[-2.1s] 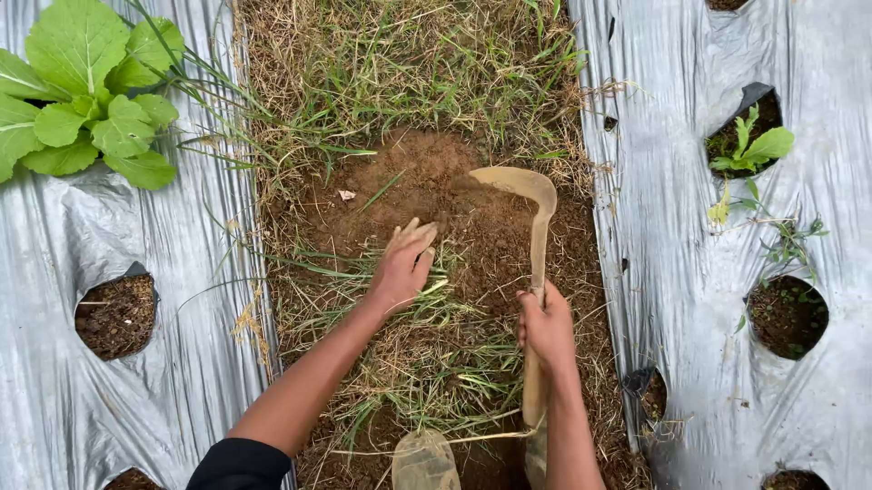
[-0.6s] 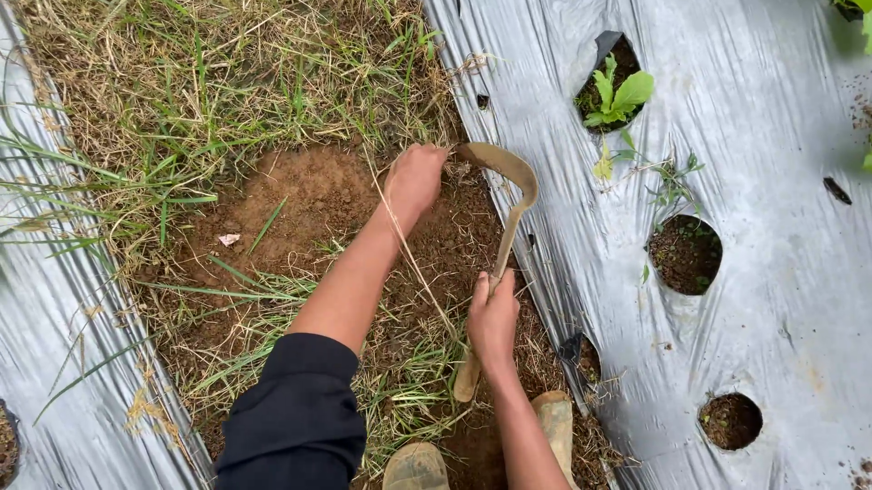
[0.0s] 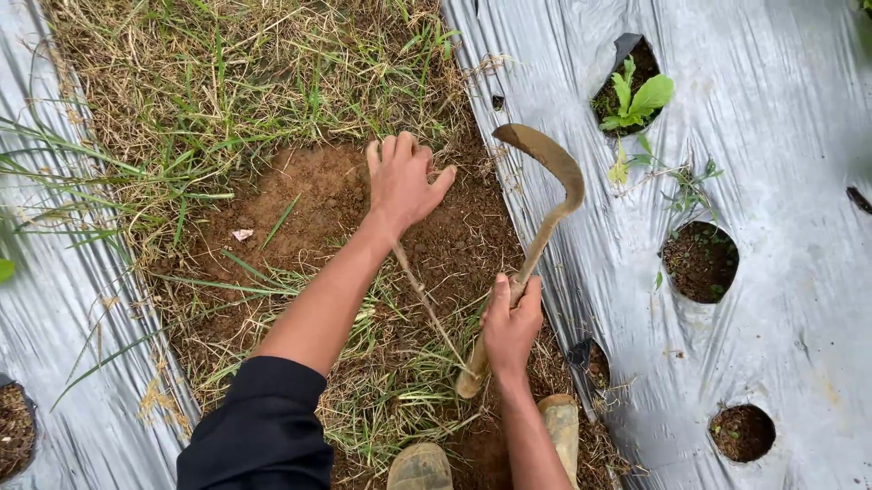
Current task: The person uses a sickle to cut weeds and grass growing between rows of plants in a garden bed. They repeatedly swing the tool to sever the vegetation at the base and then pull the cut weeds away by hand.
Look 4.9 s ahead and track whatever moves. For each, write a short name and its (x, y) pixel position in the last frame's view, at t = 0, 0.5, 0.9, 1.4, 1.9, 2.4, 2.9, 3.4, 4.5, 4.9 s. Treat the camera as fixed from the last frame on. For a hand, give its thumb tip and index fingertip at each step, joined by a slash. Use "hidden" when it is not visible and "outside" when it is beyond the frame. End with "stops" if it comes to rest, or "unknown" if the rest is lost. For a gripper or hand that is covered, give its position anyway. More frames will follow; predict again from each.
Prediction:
sickle with wooden handle: (534, 252) (532, 254) (527, 258) (519, 273) (519, 258) (520, 280) (496, 245) (497, 239) (484, 281) (488, 267)
left hand: (451, 172)/(431, 167) (484, 161)/(474, 155) (421, 176)/(420, 185) (436, 180)/(418, 164) (430, 175)/(420, 168) (472, 187)/(473, 176) (445, 198)/(430, 170) (443, 203)/(439, 165) (427, 196)/(424, 169) (426, 208)/(425, 188)
right hand: (505, 280)/(501, 283) (500, 284)/(495, 288) (498, 287)/(493, 290) (497, 302)/(490, 305) (499, 287)/(491, 286) (492, 307)/(485, 313) (475, 265)/(469, 268) (479, 255)/(471, 263) (466, 303)/(461, 309) (469, 284)/(464, 289)

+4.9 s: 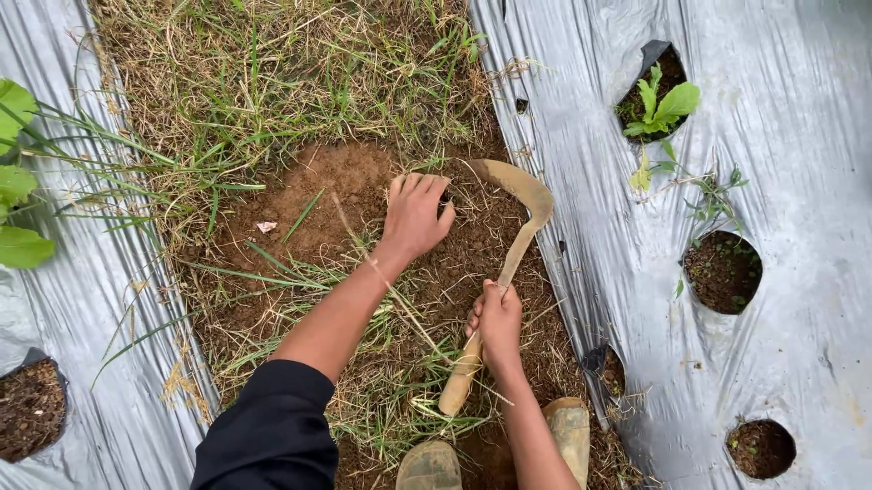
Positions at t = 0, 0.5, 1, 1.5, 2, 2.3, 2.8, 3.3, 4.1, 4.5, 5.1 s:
sickle with wooden handle: (508, 267) (497, 278) (509, 257) (494, 282) (505, 238) (525, 237) (519, 239) (475, 247) (471, 251) (466, 255) (494, 267)
small tuft of grass with roots: hidden hidden hidden (415, 152) (418, 161) (416, 164) (414, 167) (411, 167) (412, 174) (409, 181) (406, 204)
left hand: (448, 206)/(448, 187) (443, 204)/(441, 201) (445, 198)/(443, 203) (436, 174)/(427, 143) (418, 178)/(419, 174) (416, 181)/(419, 189) (415, 179)/(412, 187) (415, 181)/(412, 192) (417, 186)/(404, 202) (408, 192)/(400, 216) (412, 211)/(403, 216)
right hand: (488, 283)/(482, 288) (478, 296)/(474, 307) (488, 272)/(482, 278) (474, 298)/(472, 306) (481, 255)/(475, 262) (498, 251)/(493, 261) (493, 250)/(487, 258) (455, 263)/(452, 272) (454, 265)/(451, 275) (449, 270)/(448, 280) (474, 284)/(471, 291)

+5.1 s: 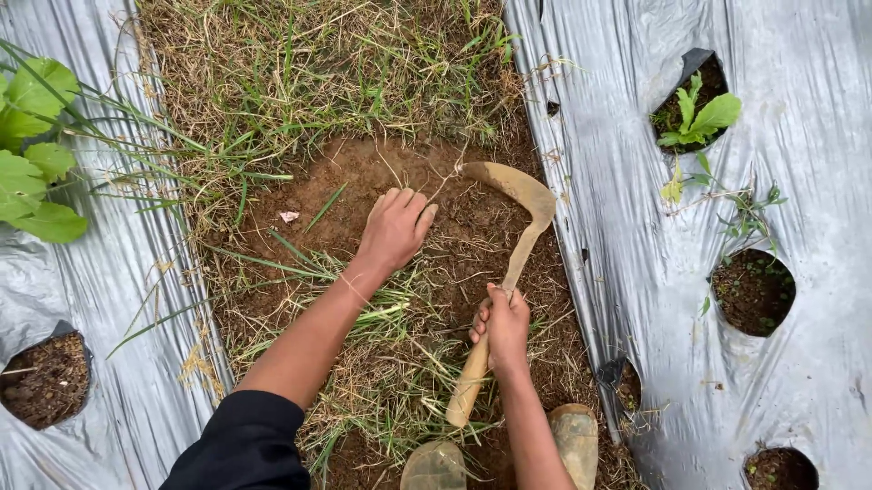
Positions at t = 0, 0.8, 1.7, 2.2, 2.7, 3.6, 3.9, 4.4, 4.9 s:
sickle with wooden handle: (514, 271) (514, 245) (522, 232) (522, 222) (514, 225) (510, 226) (507, 247) (505, 215) (505, 225)
left hand: (433, 210)/(424, 213) (400, 227)/(413, 181) (493, 289)/(472, 220) (421, 236)/(410, 197) (419, 233)/(410, 196) stops
right hand: (492, 286)/(489, 293) (491, 263)/(488, 271) (502, 245)/(493, 250) (500, 238)/(492, 243) (495, 240)/(485, 247) (492, 237)/(484, 246) (492, 260)/(484, 270) (487, 225)/(478, 234) (489, 233)/(482, 246)

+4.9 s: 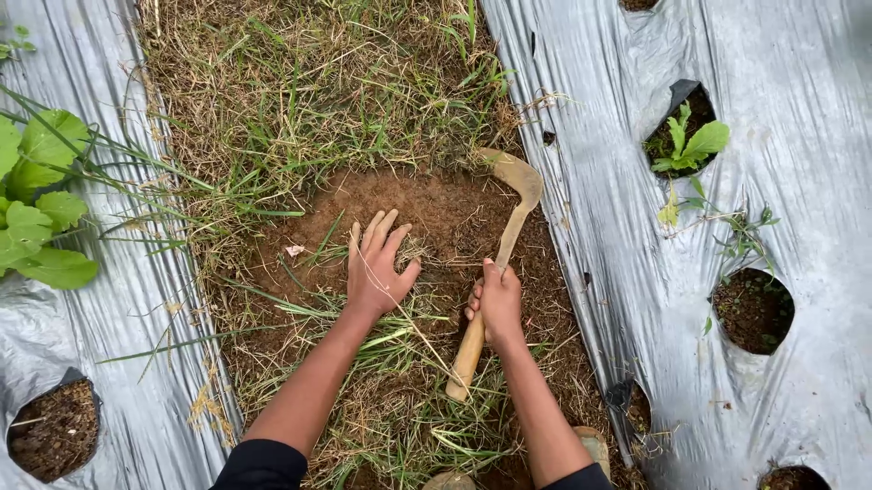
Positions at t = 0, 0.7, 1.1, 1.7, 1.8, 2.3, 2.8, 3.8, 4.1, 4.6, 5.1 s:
sickle with wooden handle: (504, 252) (501, 246) (486, 300) (542, 278) (544, 278) (537, 289) (533, 287) (495, 240) (494, 250) (486, 237) (491, 234)
clump of green weeds with soil: (477, 150) (474, 154) (451, 186) (467, 181) (467, 181) (463, 189) (413, 274) (426, 246) stops
left hand: (416, 261)/(409, 228) (491, 208)/(468, 152) (447, 232)/(435, 193) (450, 255)/(444, 252) (451, 236)/(445, 229) (448, 199)/(456, 195) (407, 281)/(412, 275) (438, 270)/(412, 234) stops
right hand: (489, 260)/(483, 273) (484, 255)/(483, 267) (470, 312)/(470, 326) (524, 294)/(517, 301) (524, 293)/(517, 298) (520, 302)/(516, 309) (512, 303)/(508, 307) (482, 252)/(476, 265) (482, 262)/(479, 276) (477, 248)/(469, 257) (479, 244)/(474, 253)

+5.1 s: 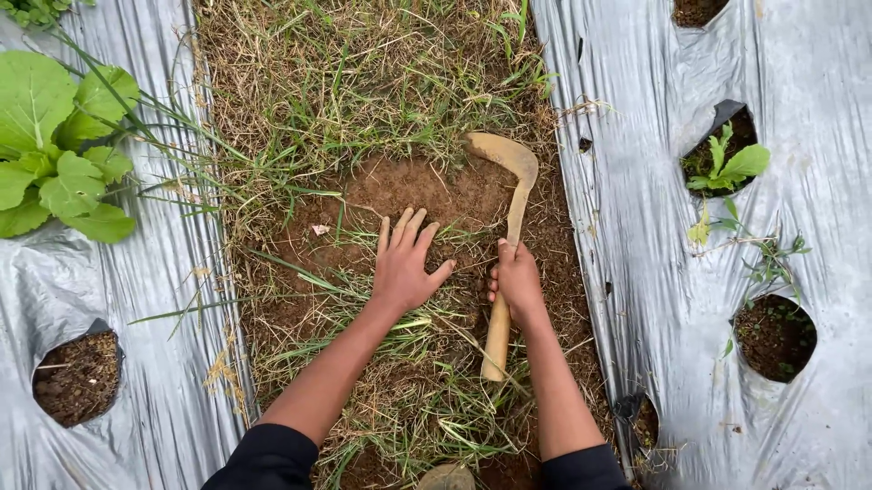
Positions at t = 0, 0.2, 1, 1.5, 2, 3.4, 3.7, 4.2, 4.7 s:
sickle with wooden handle: (514, 233) (514, 252) (509, 263) (526, 291) (497, 230) (504, 227) (486, 220) (494, 234) (497, 249)
left hand: (454, 261)/(438, 227) (454, 262)/(438, 227) (457, 243)/(435, 193) (451, 251)/(442, 232) (428, 245)/(436, 246) (440, 249)/(431, 225) (441, 248)/(432, 226) (441, 249)/(431, 225) (437, 251)/(420, 211)
right hand: (502, 242)/(495, 250) (503, 263)/(496, 272) (498, 274)/(490, 284) (511, 305)/(500, 310) (483, 242)/(479, 246) (493, 236)/(484, 243) (478, 229)/(468, 236) (485, 245)/(478, 255) (490, 261)/(482, 273)

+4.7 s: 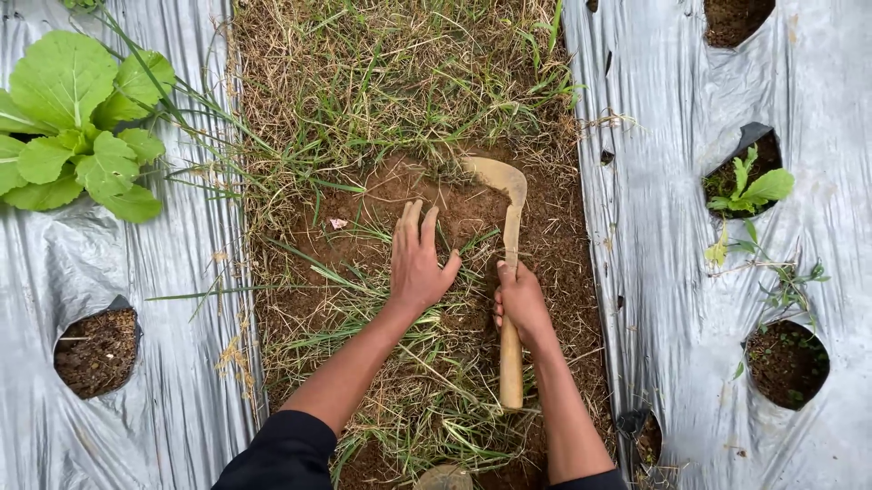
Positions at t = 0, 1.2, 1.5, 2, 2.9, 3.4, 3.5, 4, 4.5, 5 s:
sickle with wooden handle: (511, 255) (518, 299) (556, 309) (543, 280) (559, 207) (539, 196) (535, 191) (528, 184) (521, 181) (523, 195)
left hand: (451, 252)/(437, 212) (454, 254)/(421, 200) (445, 255)/(437, 239) (438, 294)/(431, 293) (423, 310)/(424, 280) (419, 247)/(405, 207) (432, 211)/(417, 172) (420, 168)/(426, 174) (417, 172)/(422, 187) (417, 184)/(425, 200)
right hand: (503, 266)/(494, 277) (515, 319)/(515, 316) (550, 327)/(545, 326) (530, 290)/(524, 291) (555, 235)/(565, 231) (530, 210)/(527, 213) (525, 206)/(522, 215) (515, 202)/(512, 208) (514, 201)/(514, 208) (519, 214)/(516, 220)

